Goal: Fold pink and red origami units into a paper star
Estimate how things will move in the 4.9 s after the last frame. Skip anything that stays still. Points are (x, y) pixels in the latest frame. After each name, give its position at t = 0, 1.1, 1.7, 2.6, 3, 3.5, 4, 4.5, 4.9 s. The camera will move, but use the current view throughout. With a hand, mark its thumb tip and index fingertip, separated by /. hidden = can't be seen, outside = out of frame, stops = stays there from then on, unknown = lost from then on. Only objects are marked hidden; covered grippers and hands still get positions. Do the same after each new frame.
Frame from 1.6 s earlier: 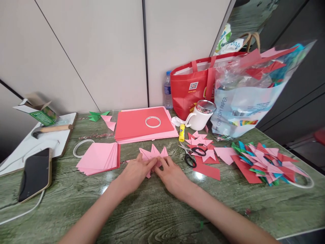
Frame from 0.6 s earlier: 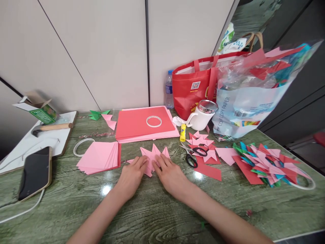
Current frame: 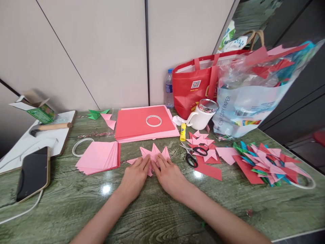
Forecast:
left hand: (143, 169)/(151, 161) (147, 170)/(158, 161) stops
right hand: (158, 172)/(152, 161) (168, 168)/(160, 160) (165, 171)/(158, 159) (164, 171)/(158, 159) (166, 174)/(160, 161) (163, 176)/(159, 161) (165, 177)/(159, 161) (162, 176)/(159, 161) (162, 175)/(159, 160)

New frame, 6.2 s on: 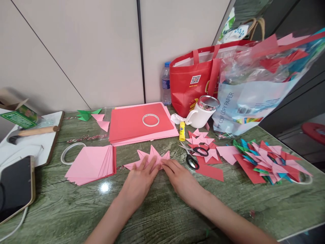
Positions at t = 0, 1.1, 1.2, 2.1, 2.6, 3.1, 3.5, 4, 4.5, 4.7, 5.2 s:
left hand: (144, 176)/(160, 165) (147, 175)/(159, 165) (147, 174)/(158, 163) (140, 173)/(143, 159) (141, 174)/(142, 168) (142, 180)/(145, 170) (141, 178)/(145, 171) (144, 175)/(144, 171) (143, 175)/(144, 171) (144, 175)/(144, 170) (145, 176)/(149, 164)
right hand: (171, 173)/(161, 165) (160, 168)/(156, 167) (161, 168)/(156, 166) (156, 172)/(150, 164) (148, 180)/(148, 164) (148, 179)/(148, 164) (147, 179)/(147, 163) (146, 181)/(151, 163) (147, 181)/(151, 163) (147, 180)/(151, 164) (148, 187)/(150, 164)

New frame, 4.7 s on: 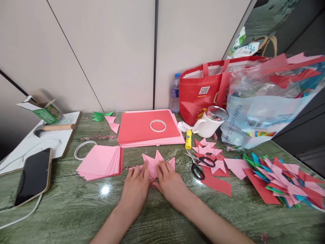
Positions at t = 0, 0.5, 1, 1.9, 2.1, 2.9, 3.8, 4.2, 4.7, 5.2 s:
left hand: (148, 177)/(148, 173) (149, 179)/(154, 167) (151, 177)/(154, 167) (150, 178)/(152, 164) (150, 179)/(151, 164) (152, 182)/(151, 163) (130, 182)/(135, 171) (141, 176)/(152, 168) (148, 171)/(157, 166) (152, 170)/(157, 172)
right hand: (151, 183)/(156, 167) (152, 191)/(155, 167) (166, 172)/(158, 166) (161, 178)/(154, 171) (160, 179)/(151, 173) (158, 182)/(151, 173) (160, 186)/(147, 172) (159, 184)/(148, 172) (174, 180)/(157, 163) (170, 168)/(160, 157)

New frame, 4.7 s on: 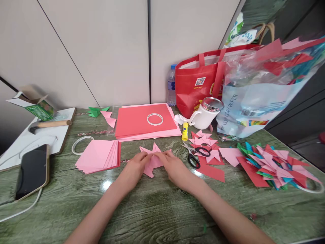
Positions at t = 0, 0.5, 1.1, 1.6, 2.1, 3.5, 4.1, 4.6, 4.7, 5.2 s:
pink origami star: (152, 160) (153, 160) (151, 163) (149, 162) (149, 163) (147, 163) (151, 160) stops
left hand: (145, 162)/(154, 158) (148, 162)/(153, 163) (144, 163)/(152, 162) (139, 160)/(146, 159) (107, 159)/(100, 144) (108, 166)/(105, 158) (95, 162)/(105, 151) (106, 167)/(105, 150) stops
right hand: (171, 170)/(153, 155) (166, 159)/(156, 149) (165, 163)/(155, 159) (164, 161)/(155, 159) (171, 156)/(160, 153) (156, 168)/(147, 169) (120, 161)/(113, 161) (120, 159)/(113, 158) (119, 160)/(113, 158) (113, 159)/(111, 159)

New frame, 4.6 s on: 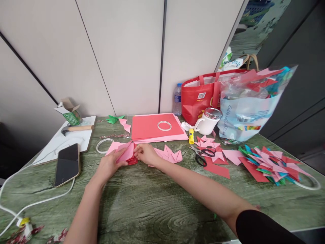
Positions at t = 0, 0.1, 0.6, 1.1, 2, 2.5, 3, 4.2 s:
left hand: (127, 161)/(126, 148) (127, 161)/(126, 147) (126, 160)/(124, 148) (127, 161)/(125, 147) (126, 158)/(123, 147) (127, 158)/(123, 147) (120, 154)/(123, 141) (126, 162)/(126, 148)
right hand: (138, 155)/(133, 154) (137, 156)/(133, 154) (133, 155)/(132, 154) (131, 159)/(132, 154) (133, 156)/(130, 157) (131, 157)/(131, 154) (132, 160)/(130, 160) (135, 161)/(129, 157)

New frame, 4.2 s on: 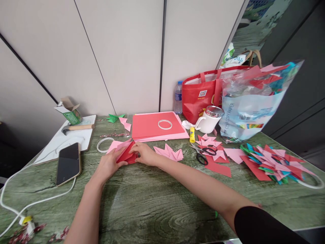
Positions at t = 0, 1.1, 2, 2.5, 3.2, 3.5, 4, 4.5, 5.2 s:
red paper square: (126, 154) (127, 153) (141, 121) (119, 152) (119, 154) (120, 155) (147, 154) (163, 155) (168, 157)
red paper square: hidden hidden (140, 123) (119, 153) (119, 156) stops
left hand: (127, 161)/(127, 147) (126, 157)/(126, 147) (127, 159)/(130, 158) (113, 150)/(109, 145) (110, 152)/(109, 148) (91, 144)/(90, 141) (161, 171)/(148, 143) (170, 154)/(166, 150) (172, 158)/(165, 152)
right hand: (136, 160)/(129, 156) (135, 157)/(128, 154) (151, 120)/(149, 119) (133, 158)/(127, 159) (126, 165)/(127, 165) (130, 148)/(128, 151) (166, 173)/(160, 174) (170, 168)/(172, 152) (171, 172)/(169, 156)

